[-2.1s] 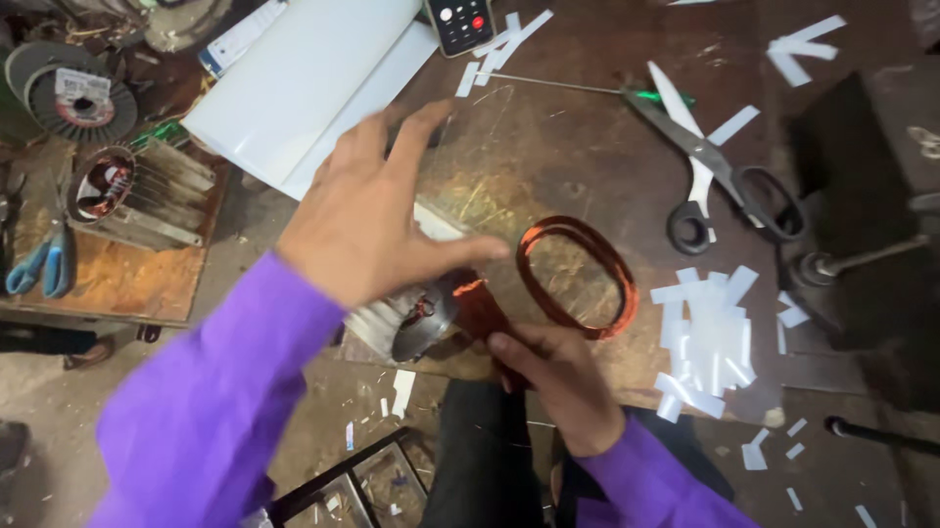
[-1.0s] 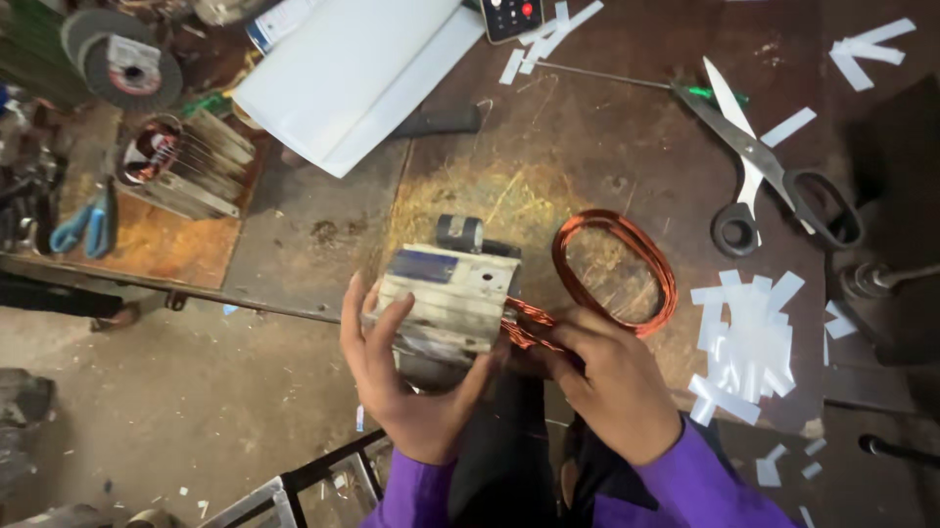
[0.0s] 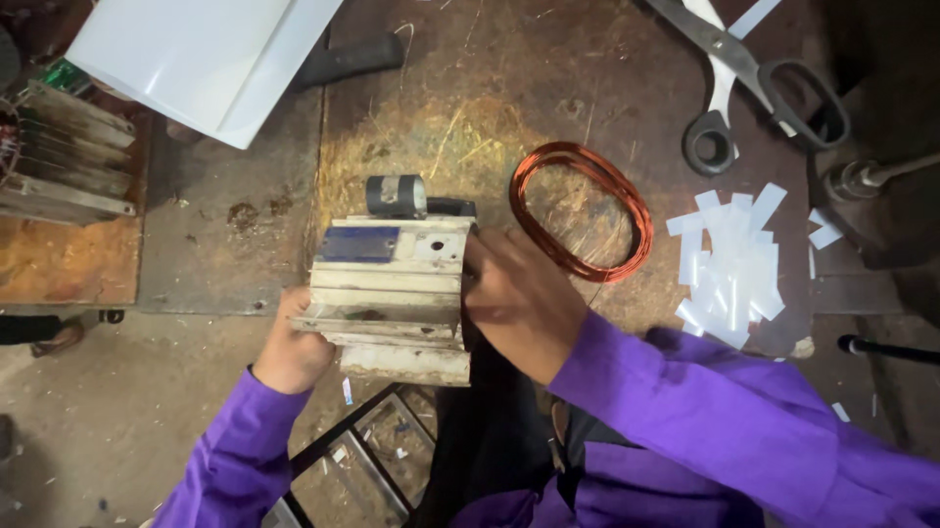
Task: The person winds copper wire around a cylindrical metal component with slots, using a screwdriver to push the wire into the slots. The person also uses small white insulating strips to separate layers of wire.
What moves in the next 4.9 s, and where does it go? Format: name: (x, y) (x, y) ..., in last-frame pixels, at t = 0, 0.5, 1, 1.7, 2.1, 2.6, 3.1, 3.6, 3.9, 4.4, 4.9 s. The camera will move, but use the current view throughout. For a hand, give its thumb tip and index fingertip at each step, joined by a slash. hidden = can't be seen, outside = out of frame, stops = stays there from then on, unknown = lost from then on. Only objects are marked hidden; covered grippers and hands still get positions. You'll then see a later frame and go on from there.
copper wire coil: (491, 281) (488, 279) (472, 265) hidden hidden (474, 263) hidden hidden hidden hidden hidden
left hand: (355, 314)/(372, 300) (354, 313)/(344, 256) (350, 311)/(334, 260) (353, 305)/(351, 274) (355, 307)/(337, 260) (355, 305)/(345, 259) (358, 306)/(354, 265) (360, 307)/(333, 258) (356, 298)/(310, 247) (354, 300)/(324, 255) (352, 307)/(340, 271)
right hand: (462, 292)/(426, 262) (480, 293)/(455, 262) (477, 318)/(462, 279) (482, 318)/(450, 260) (463, 306)/(454, 278) (460, 309)/(449, 278) (455, 296)/(452, 274) (459, 292)/(457, 272) (456, 297)/(453, 280) (457, 295)/(450, 276) (456, 299)/(462, 279)

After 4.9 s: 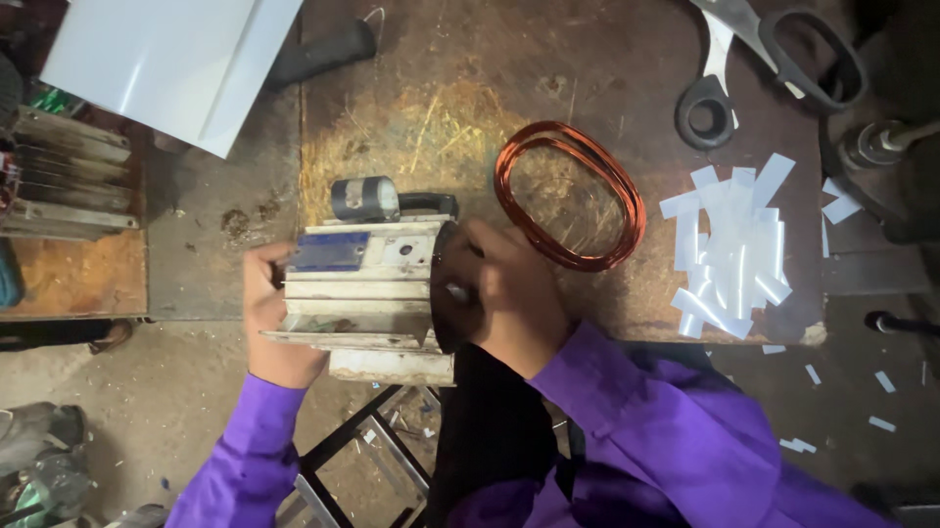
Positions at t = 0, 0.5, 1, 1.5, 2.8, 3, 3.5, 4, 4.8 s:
small white insulating strip: hidden hidden hidden hidden (571, 473) (559, 437) (504, 422) hidden hidden
left hand: (347, 306)/(331, 271) (343, 297)/(330, 270) (296, 336)/(284, 325) (476, 437)/(465, 430) (551, 487)/(547, 470) (531, 448)/(526, 434) (492, 427)/(489, 413) (302, 313)/(286, 280) (326, 308)/(321, 279)
right hand: (443, 296)/(447, 275) (458, 310)/(438, 280) (462, 309)/(440, 282) (733, 362)/(760, 325) (589, 468)/(594, 449) (580, 438)/(588, 428) (521, 428)/(517, 419) (477, 319)/(464, 290) (466, 323)/(462, 293)

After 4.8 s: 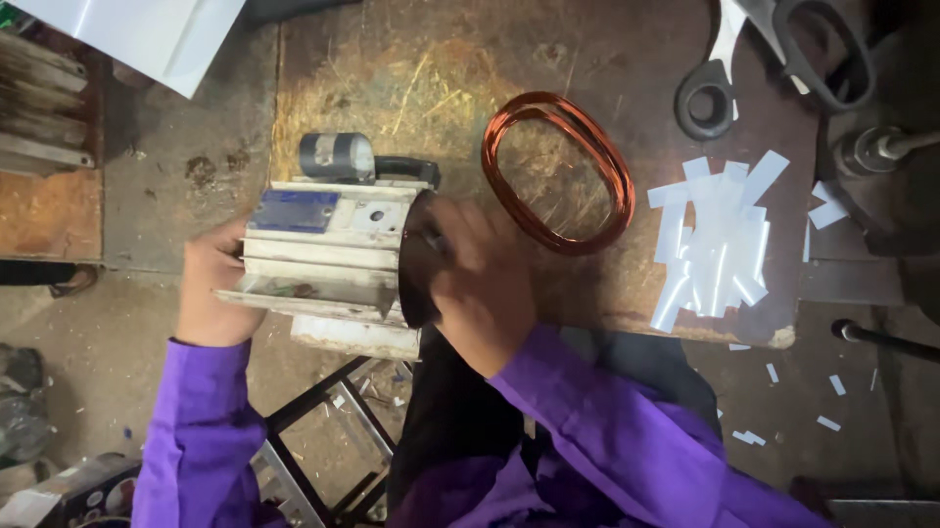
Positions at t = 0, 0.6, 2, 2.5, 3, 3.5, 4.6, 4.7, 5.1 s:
finned white motor stator housing: (335, 263) (343, 261) (365, 255) (374, 247) (387, 242) (393, 240) (374, 249) (360, 275) (360, 160)
left hand: (298, 267)/(295, 237) (313, 272)/(310, 248) (316, 258)/(300, 228) (303, 253)/(294, 219) (304, 254)/(297, 239) (313, 237)/(322, 211) (333, 261)/(329, 219) (323, 275)/(320, 229) (305, 203)/(307, 176)
right hand: (442, 294)/(441, 262) (449, 293)/(416, 255) (443, 241)/(442, 212) (446, 248)/(435, 208) (457, 252)/(470, 186) (460, 243)/(452, 201) (430, 252)/(411, 223) (413, 268)/(386, 240) (419, 171)/(444, 131)

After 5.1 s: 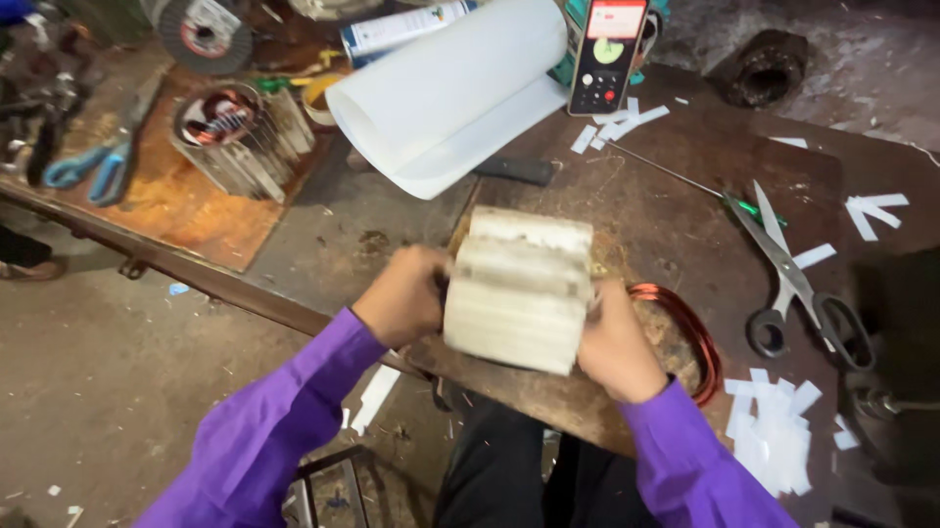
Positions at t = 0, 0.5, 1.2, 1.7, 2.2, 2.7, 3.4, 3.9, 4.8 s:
finned white motor stator housing: (519, 292) (516, 297) (523, 304) (506, 301) (496, 302) (483, 298) (466, 294) (470, 293) (460, 292)
copper wire coil: hidden hidden hidden hidden (567, 330) (545, 348) (543, 342) (536, 341) (524, 342)
left hand: (469, 307)/(476, 288) (471, 303)/(482, 276) (466, 295)/(467, 284) (468, 292)/(459, 253) (454, 272)/(466, 236) (437, 286)/(451, 269) (412, 287)/(421, 284) (427, 285)/(438, 274) (412, 277)/(426, 266)
right hand: (547, 314)/(570, 294) (560, 323)/(566, 304) (559, 337)/(559, 314) (552, 324)/(613, 284) (558, 323)/(604, 315) (545, 337)/(550, 316) (538, 347)/(549, 335) (539, 346)/(546, 327) (529, 352)/(539, 337)

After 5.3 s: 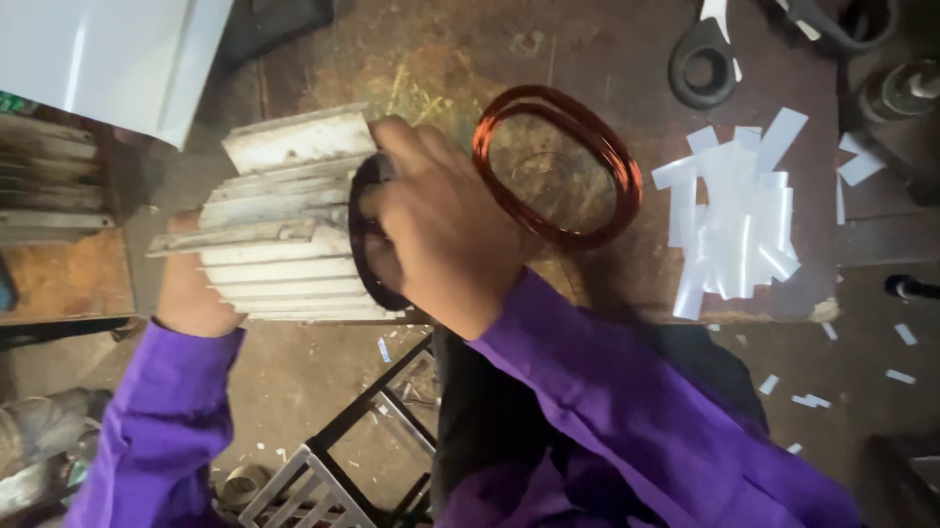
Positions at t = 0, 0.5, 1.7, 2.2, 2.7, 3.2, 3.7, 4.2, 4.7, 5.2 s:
finned white motor stator housing: (297, 221) (294, 221) (289, 225) (290, 229) (289, 226) (289, 230) (284, 227) (287, 226) (284, 230) (275, 230)
copper wire coil: (378, 248) (379, 253) (356, 245) (360, 254) (363, 264) (367, 273) (369, 251) (372, 251) (376, 250) (360, 273)
left hand: (242, 215)/(265, 197) (262, 232)/(275, 221) (237, 235)/(250, 207) (204, 231)/(239, 212) (254, 243)/(253, 213) (253, 241)/(261, 213) (242, 233)/(253, 205) (245, 235)/(256, 208) (255, 236)/(260, 226) (201, 208)/(234, 191)
right hand: (381, 246)/(384, 226) (377, 234)/(384, 207) (375, 255)/(369, 221) (383, 255)/(379, 231) (375, 249)/(383, 218) (375, 260)/(379, 227) (362, 267)/(350, 241) (377, 257)/(377, 239) (367, 266)/(370, 236) (384, 248)/(397, 240)

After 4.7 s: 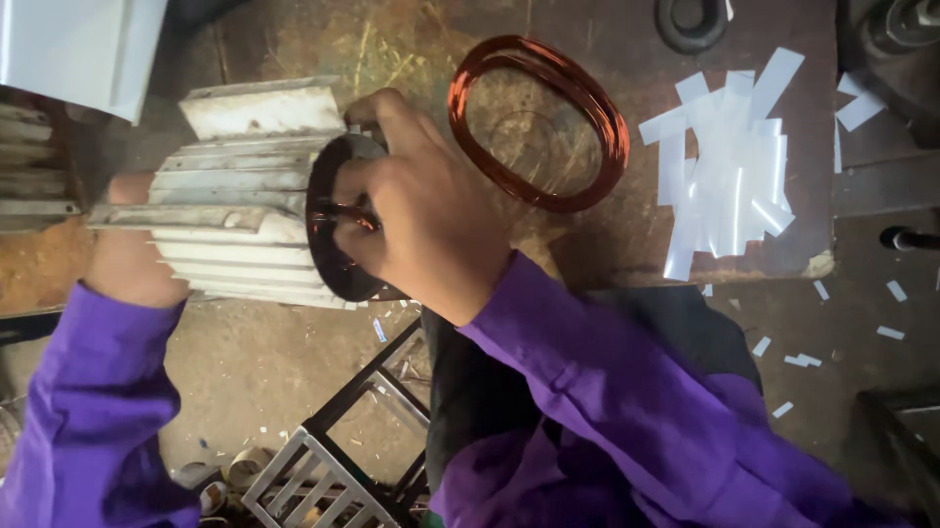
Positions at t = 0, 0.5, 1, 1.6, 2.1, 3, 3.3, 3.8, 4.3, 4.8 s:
finned white motor stator housing: (256, 202) (244, 203) (247, 201) (247, 204) (252, 205) (251, 206) (245, 208) (252, 206) (289, 218) (338, 174)
copper wire coil: (352, 219) (338, 243) (333, 243) (319, 226) (340, 242) (323, 231) (324, 231) (327, 233) hidden hidden
left hand: (228, 211)/(233, 200) (166, 182)/(202, 164) (204, 204)/(223, 189) (134, 185)/(182, 185) (231, 228)/(214, 189) (188, 216)/(211, 190) (193, 219)/(205, 195) (175, 204)/(202, 178) (240, 239)/(239, 215) (264, 168)/(266, 149)
right hand: (344, 235)/(345, 203) (362, 217)/(374, 207) (360, 209)/(365, 194) (343, 230)/(344, 206) (359, 230)/(338, 202) (361, 227)/(365, 204) (355, 215)/(361, 201) (352, 199)/(369, 207) (369, 211)/(368, 196) (391, 198)/(382, 159)

